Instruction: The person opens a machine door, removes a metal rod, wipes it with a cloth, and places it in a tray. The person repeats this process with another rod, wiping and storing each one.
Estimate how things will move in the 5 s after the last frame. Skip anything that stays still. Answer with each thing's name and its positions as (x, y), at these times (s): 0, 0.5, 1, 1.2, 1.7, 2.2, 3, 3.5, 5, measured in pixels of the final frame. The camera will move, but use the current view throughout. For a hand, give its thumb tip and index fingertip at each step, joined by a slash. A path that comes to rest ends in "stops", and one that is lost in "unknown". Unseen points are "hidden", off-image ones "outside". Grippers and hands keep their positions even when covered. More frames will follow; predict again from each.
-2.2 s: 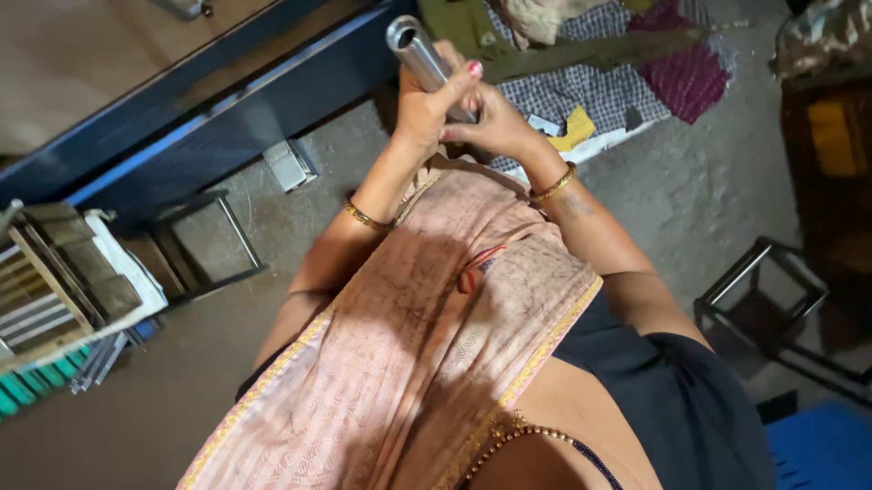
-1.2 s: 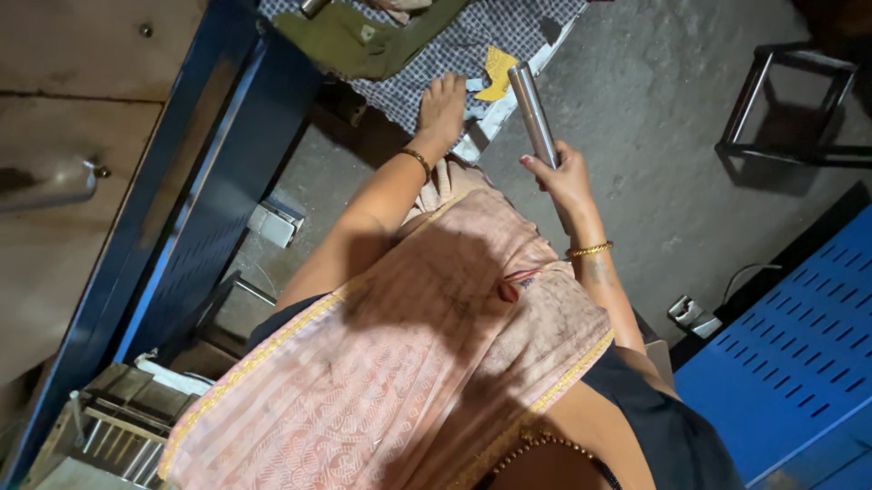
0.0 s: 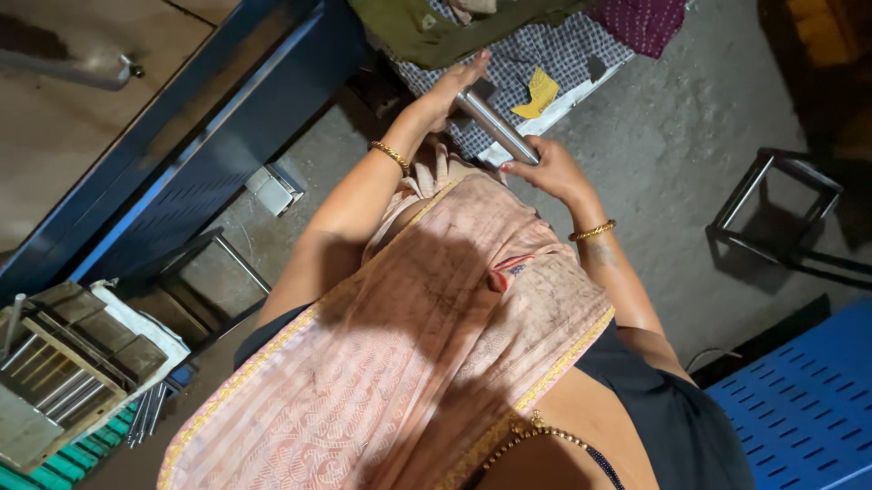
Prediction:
shiny steel tube: (515, 146) (517, 142) (516, 120) (520, 117) (529, 106) (519, 78) (520, 98) (519, 113) (479, 25)
grey U-shaped metal gauge: (477, 93) (492, 85) (482, 65) (481, 57) (471, 42) (464, 41) (483, 34) (482, 48) (494, 36)
left hand: (492, 45)/(496, 74) (512, 44)/(510, 82) (503, 19)/(489, 64) (506, 11)/(496, 52) outside/(491, 17) outside/(494, 16) outside/(496, 30) (508, 1)/(504, 38) (488, 12)/(501, 1)
right hand: (504, 168)/(514, 155) (505, 170)/(509, 158) (500, 145)/(506, 126) (505, 146)/(514, 142) (512, 131)/(521, 121) (504, 103)/(524, 92) (504, 124)/(515, 120) (502, 143)/(516, 137) (509, 26)/(498, 44)

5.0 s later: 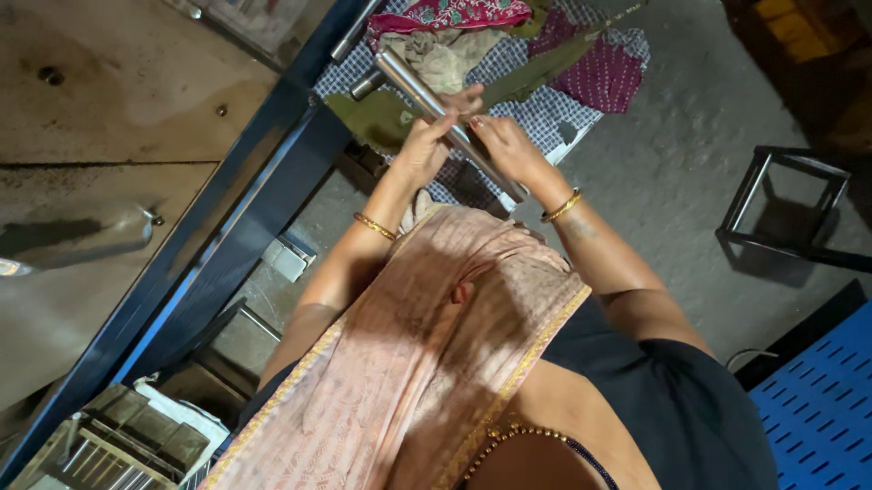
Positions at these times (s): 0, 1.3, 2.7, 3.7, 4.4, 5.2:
shiny steel tube: (450, 125) (350, 184) (178, 383) outside (201, 468) (322, 279)
green cloth on a cleaning rod: (515, 84) (540, 20) (355, 245) (369, 301) (339, 370) (272, 260)
grey U-shaped metal gauge: (466, 122) (475, 176) stops
left hand: (455, 116)/(466, 101) (289, 162)/(308, 181) (109, 432)/(146, 422) outside (158, 473)/(173, 472) (334, 285)/(335, 278)
right hand: (477, 118)/(471, 130) outside (379, 257)/(361, 247) (446, 305)/(420, 272) (335, 381)/(287, 331) (271, 290)/(258, 269)

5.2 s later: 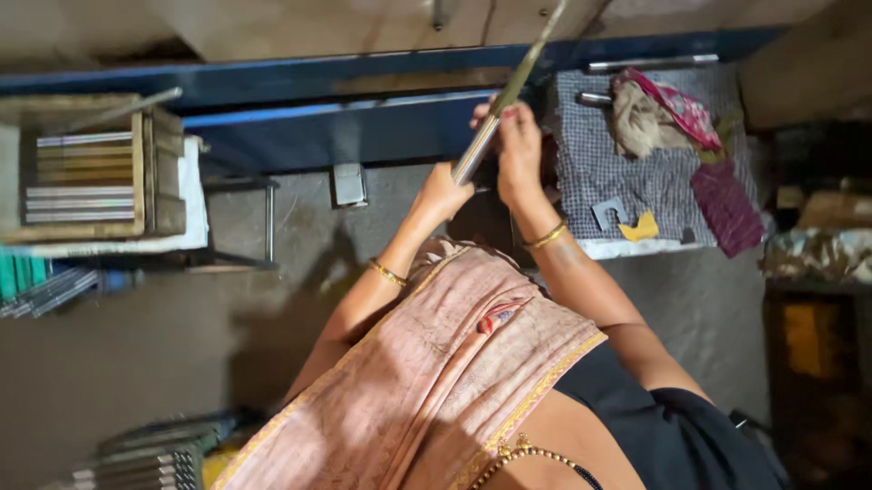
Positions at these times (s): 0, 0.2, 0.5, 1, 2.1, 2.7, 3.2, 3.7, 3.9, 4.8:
shiny steel tube: (461, 174) (469, 204) (507, 206) (531, 187) (418, 172) (499, 167) (496, 173) (443, 192) (421, 208) (346, 252)
green cloth on a cleaning rod: (504, 102) (527, 148) (562, 179) (624, 190) (648, 214) (641, 175) stops
left hand: (468, 184)/(465, 184) (479, 220)/(471, 218) (512, 211)/(512, 205) (552, 191)/(553, 190) (441, 178)/(432, 171) (489, 168)/(492, 156) (503, 179)/(496, 162) (457, 189)/(449, 170) (424, 201)/(418, 186) (363, 260)/(347, 244)
right hand: (508, 108)/(492, 97) (520, 135)/(506, 145) (579, 155)/(567, 156) (684, 162)/(675, 162) (757, 182)/(741, 181) (611, 115)/(619, 93) (507, 177)/(492, 154) (451, 196)/(432, 175) (423, 209)/(405, 193) (357, 248)/(336, 223)

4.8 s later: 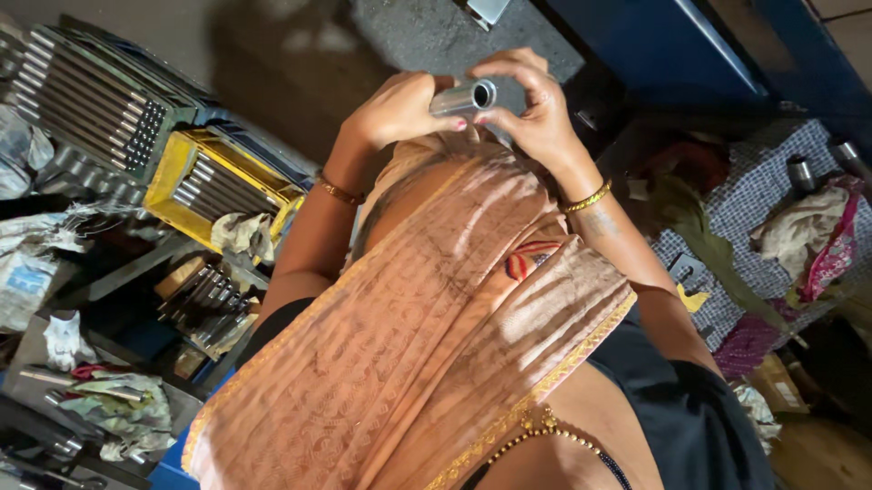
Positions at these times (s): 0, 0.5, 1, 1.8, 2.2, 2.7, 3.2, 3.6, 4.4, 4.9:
shiny steel tube: (452, 102) (394, 28) (452, 82) (439, 57) outside outside outside outside outside outside
left hand: (461, 128)/(458, 94) outside (446, 31)/(464, 48) (404, 1)/(431, 15) outside outside outside outside outside outside
right hand: (474, 120)/(481, 76) (503, 112)/(520, 64) (440, 118)/(459, 69) (531, 70)/(506, 63) (503, 78)/(506, 40) outside outside outside outside outside

